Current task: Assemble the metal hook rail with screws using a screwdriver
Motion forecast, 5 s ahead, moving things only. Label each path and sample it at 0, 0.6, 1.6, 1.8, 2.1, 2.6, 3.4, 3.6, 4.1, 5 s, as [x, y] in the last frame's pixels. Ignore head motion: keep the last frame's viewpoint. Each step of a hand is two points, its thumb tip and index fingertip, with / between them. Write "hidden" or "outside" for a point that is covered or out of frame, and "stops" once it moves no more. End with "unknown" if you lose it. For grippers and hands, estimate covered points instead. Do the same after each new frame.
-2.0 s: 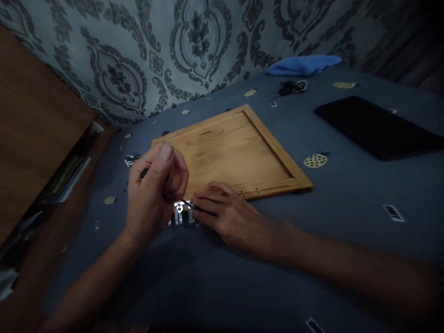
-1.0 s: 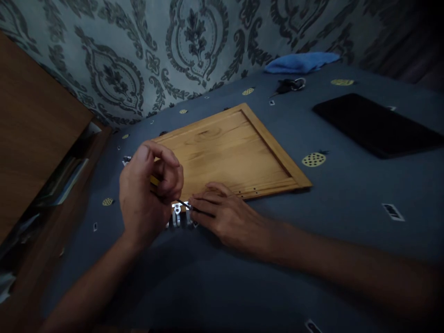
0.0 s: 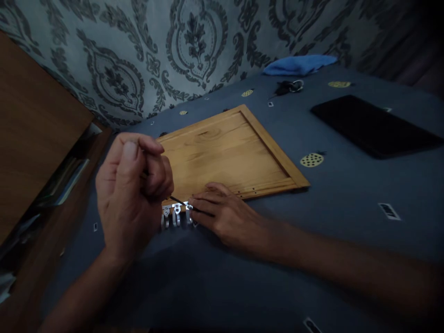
left hand: [151, 131]/[163, 154] [162, 129]/[174, 159] [179, 135]/[184, 173] [179, 145]/[186, 180] [171, 140]/[178, 169] [149, 127]/[170, 159] [162, 127]/[172, 163] [167, 126]/[175, 159] [171, 127]/[180, 179] [156, 122]/[159, 174]

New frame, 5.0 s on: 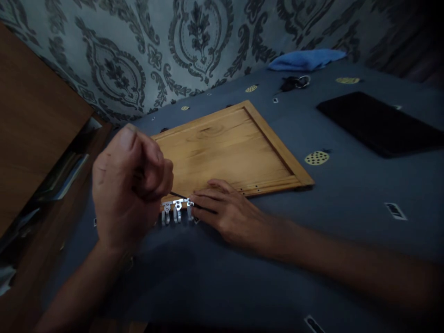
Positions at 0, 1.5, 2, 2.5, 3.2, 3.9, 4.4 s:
yellow and black screwdriver: [173, 193] [180, 196] [173, 192] [175, 194] [184, 200] stops
left hand: [159, 110]/[162, 167] [177, 123]/[182, 172] [141, 103]/[169, 165] [158, 113]/[173, 160] [188, 127]/[188, 176] [179, 118]/[188, 167] [180, 122]/[188, 168]

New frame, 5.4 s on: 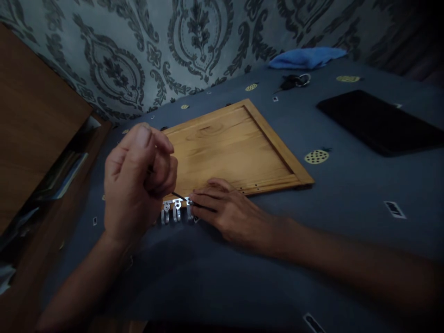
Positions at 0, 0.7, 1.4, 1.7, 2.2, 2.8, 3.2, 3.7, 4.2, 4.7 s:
yellow and black screwdriver: [174, 193] [178, 195] [186, 199] [182, 196] [181, 196] [170, 187] [178, 196] [175, 192] [176, 194] [173, 189]
left hand: [162, 113]/[173, 153] [182, 125]/[186, 160] [172, 136]/[191, 190] [161, 111]/[182, 177] [162, 118]/[179, 164] [162, 111]/[173, 142] [163, 116]/[179, 172] [167, 115]/[179, 159] [143, 101]/[174, 171] [160, 101]/[171, 161]

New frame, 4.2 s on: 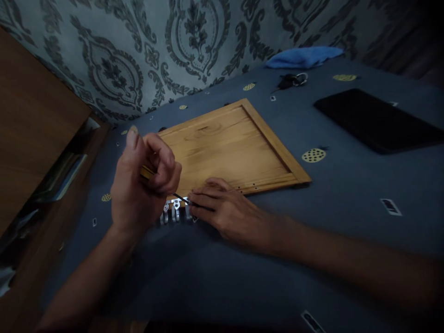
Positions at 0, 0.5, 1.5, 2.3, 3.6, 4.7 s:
yellow and black screwdriver: [174, 194] [172, 189] [171, 185] [169, 184] [169, 178] [173, 187]
left hand: [141, 103]/[172, 172] [157, 103]/[170, 161] [178, 200]/[186, 182] [181, 196]/[177, 186] [180, 143]/[181, 153] [157, 113]/[167, 150]

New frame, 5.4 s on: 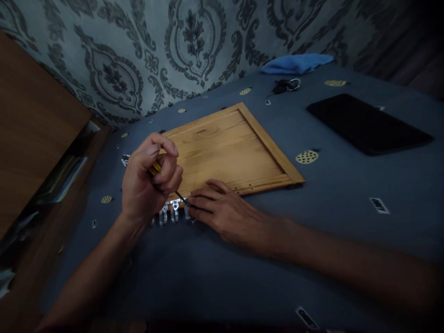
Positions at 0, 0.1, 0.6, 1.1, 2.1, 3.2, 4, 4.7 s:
left hand: [169, 134]/[172, 156] [174, 137]/[174, 156] [168, 122]/[175, 155] [148, 111]/[160, 150] [164, 143]/[179, 161] [156, 109]/[170, 150] [173, 132]/[180, 169] [177, 130]/[178, 160]

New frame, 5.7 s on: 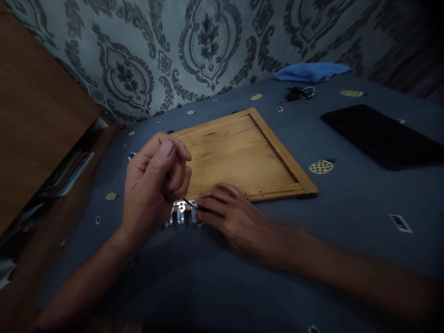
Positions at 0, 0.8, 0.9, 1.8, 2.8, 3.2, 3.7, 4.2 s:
yellow and black screwdriver: [185, 200] [202, 204] [204, 205] [195, 196] [185, 189] [188, 192] [196, 200] [194, 199]
left hand: [185, 128]/[186, 162] [199, 147]/[209, 179] [195, 157]/[212, 195] [187, 132]/[194, 158] [181, 130]/[180, 155] [183, 122]/[183, 149] [191, 133]/[191, 161] [183, 138]/[194, 157]

